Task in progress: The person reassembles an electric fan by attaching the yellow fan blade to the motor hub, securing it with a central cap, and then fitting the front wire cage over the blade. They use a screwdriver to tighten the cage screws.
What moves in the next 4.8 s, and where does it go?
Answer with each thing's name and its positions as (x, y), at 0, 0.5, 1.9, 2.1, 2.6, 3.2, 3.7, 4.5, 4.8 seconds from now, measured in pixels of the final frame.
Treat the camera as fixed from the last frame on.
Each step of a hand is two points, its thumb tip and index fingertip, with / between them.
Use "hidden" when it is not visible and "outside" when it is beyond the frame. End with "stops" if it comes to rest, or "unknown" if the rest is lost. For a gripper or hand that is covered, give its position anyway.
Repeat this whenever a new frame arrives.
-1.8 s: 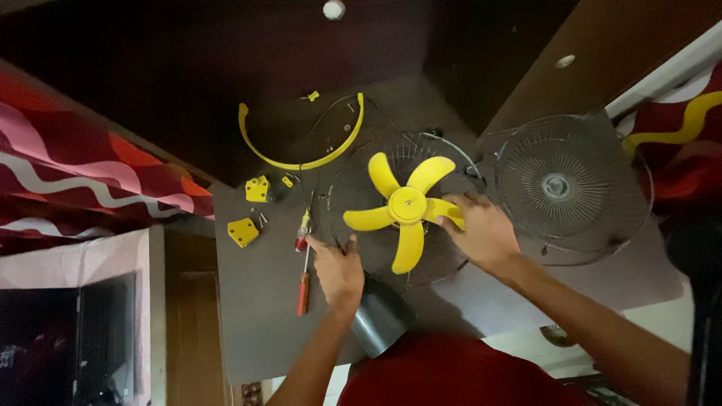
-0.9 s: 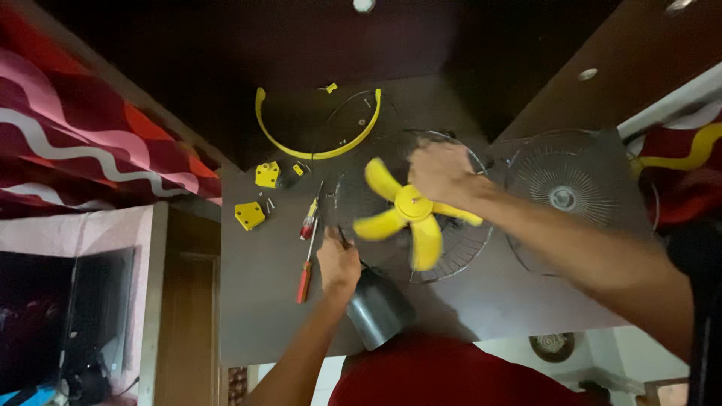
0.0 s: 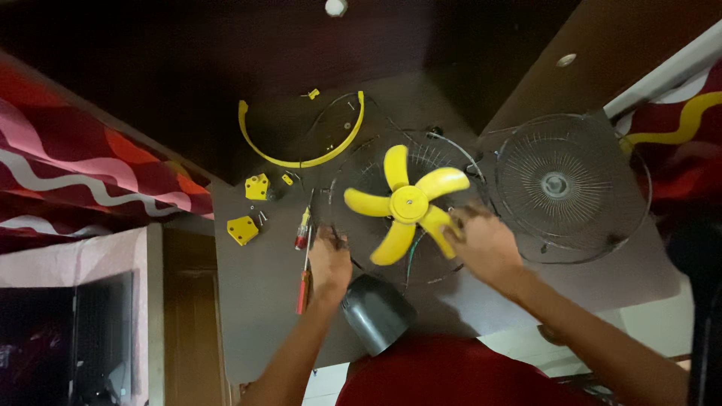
black fan hub cap: (434, 132) (434, 132) (451, 135) (460, 128) (424, 188) (411, 198) stops
left hand: (341, 236)/(335, 232) (337, 240)/(334, 239) (341, 241)/(323, 233) (341, 242)/(315, 231) (403, 226)/(381, 195) (413, 216)/(395, 187) (415, 215)/(394, 186) (410, 220)/(393, 187) (409, 220)/(393, 189)
right hand: (444, 231)/(454, 224) (377, 237)/(377, 221) (459, 133)/(452, 132) (460, 138)/(458, 121) (421, 201)/(422, 179) (412, 212)/(407, 190) (413, 211)/(408, 188) (409, 215)/(418, 191) (409, 207)/(421, 184)

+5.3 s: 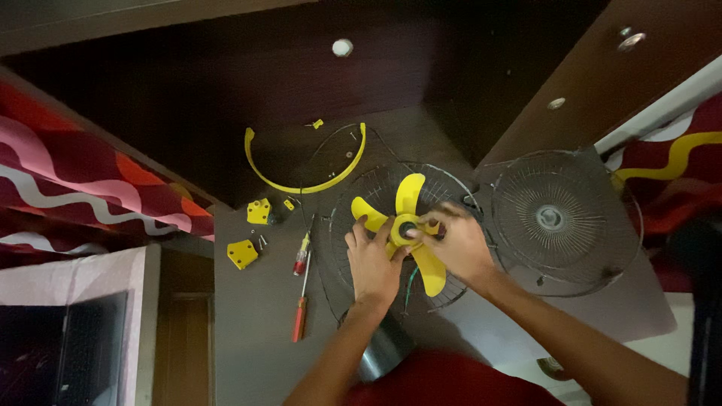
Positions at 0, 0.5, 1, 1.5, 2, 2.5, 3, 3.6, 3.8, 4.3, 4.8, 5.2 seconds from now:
right hand: (410, 236)/(421, 221) (406, 240)/(414, 220) (407, 239)/(414, 219) (408, 243)/(406, 221) (407, 241)/(403, 220) (404, 238)/(414, 219) (397, 234)/(421, 219) (411, 244)/(410, 222) (406, 241)/(420, 225) (410, 243)/(412, 221) (400, 233)/(422, 224) (409, 240)/(410, 220)

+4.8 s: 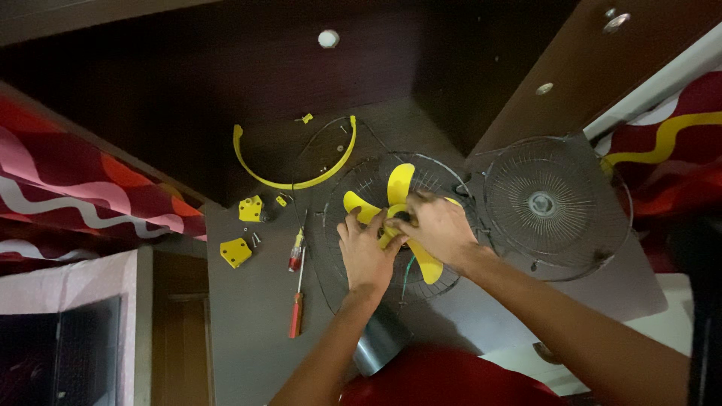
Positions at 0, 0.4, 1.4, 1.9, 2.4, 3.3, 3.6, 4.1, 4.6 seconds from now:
right hand: (392, 224)/(414, 215) (401, 231)/(401, 211) (421, 228)/(397, 211) (400, 226)/(402, 209) (416, 230)/(394, 214) (402, 230)/(401, 201) (403, 232)/(403, 212) stops

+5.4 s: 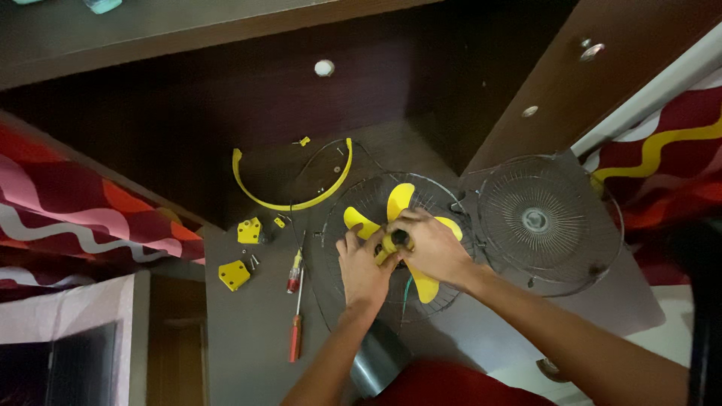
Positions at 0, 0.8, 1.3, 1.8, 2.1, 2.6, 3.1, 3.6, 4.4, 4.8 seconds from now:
right hand: (397, 252)/(391, 231) (396, 246)/(393, 224) (398, 254)/(389, 232) (402, 255)/(388, 236) (397, 246)/(398, 229) (400, 252)/(398, 232) (398, 251)/(402, 230) stops

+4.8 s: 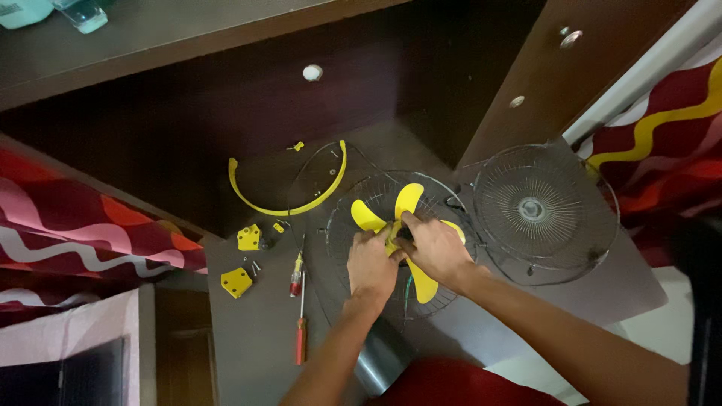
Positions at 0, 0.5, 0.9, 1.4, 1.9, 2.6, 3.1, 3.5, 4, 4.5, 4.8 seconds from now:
right hand: (399, 243)/(406, 223) (399, 241)/(407, 224) (404, 248)/(402, 228) (408, 252)/(398, 228) (397, 242)/(413, 224) (402, 245)/(407, 229) (410, 251)/(405, 235) (417, 249)/(405, 238) (398, 250)/(402, 227) (397, 240)/(414, 231) (399, 244)/(413, 235)

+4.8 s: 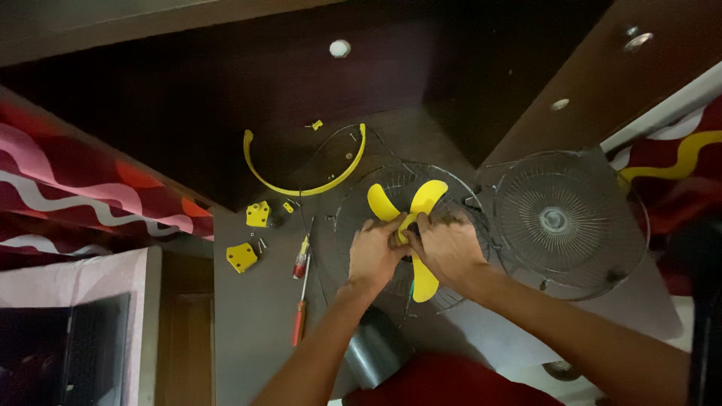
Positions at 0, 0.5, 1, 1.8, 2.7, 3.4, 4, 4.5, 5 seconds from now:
right hand: (410, 239)/(426, 231) (415, 250)/(413, 237) (412, 246)/(422, 224) (420, 253)/(424, 229) (412, 245)/(427, 234) (416, 248)/(421, 231) stops

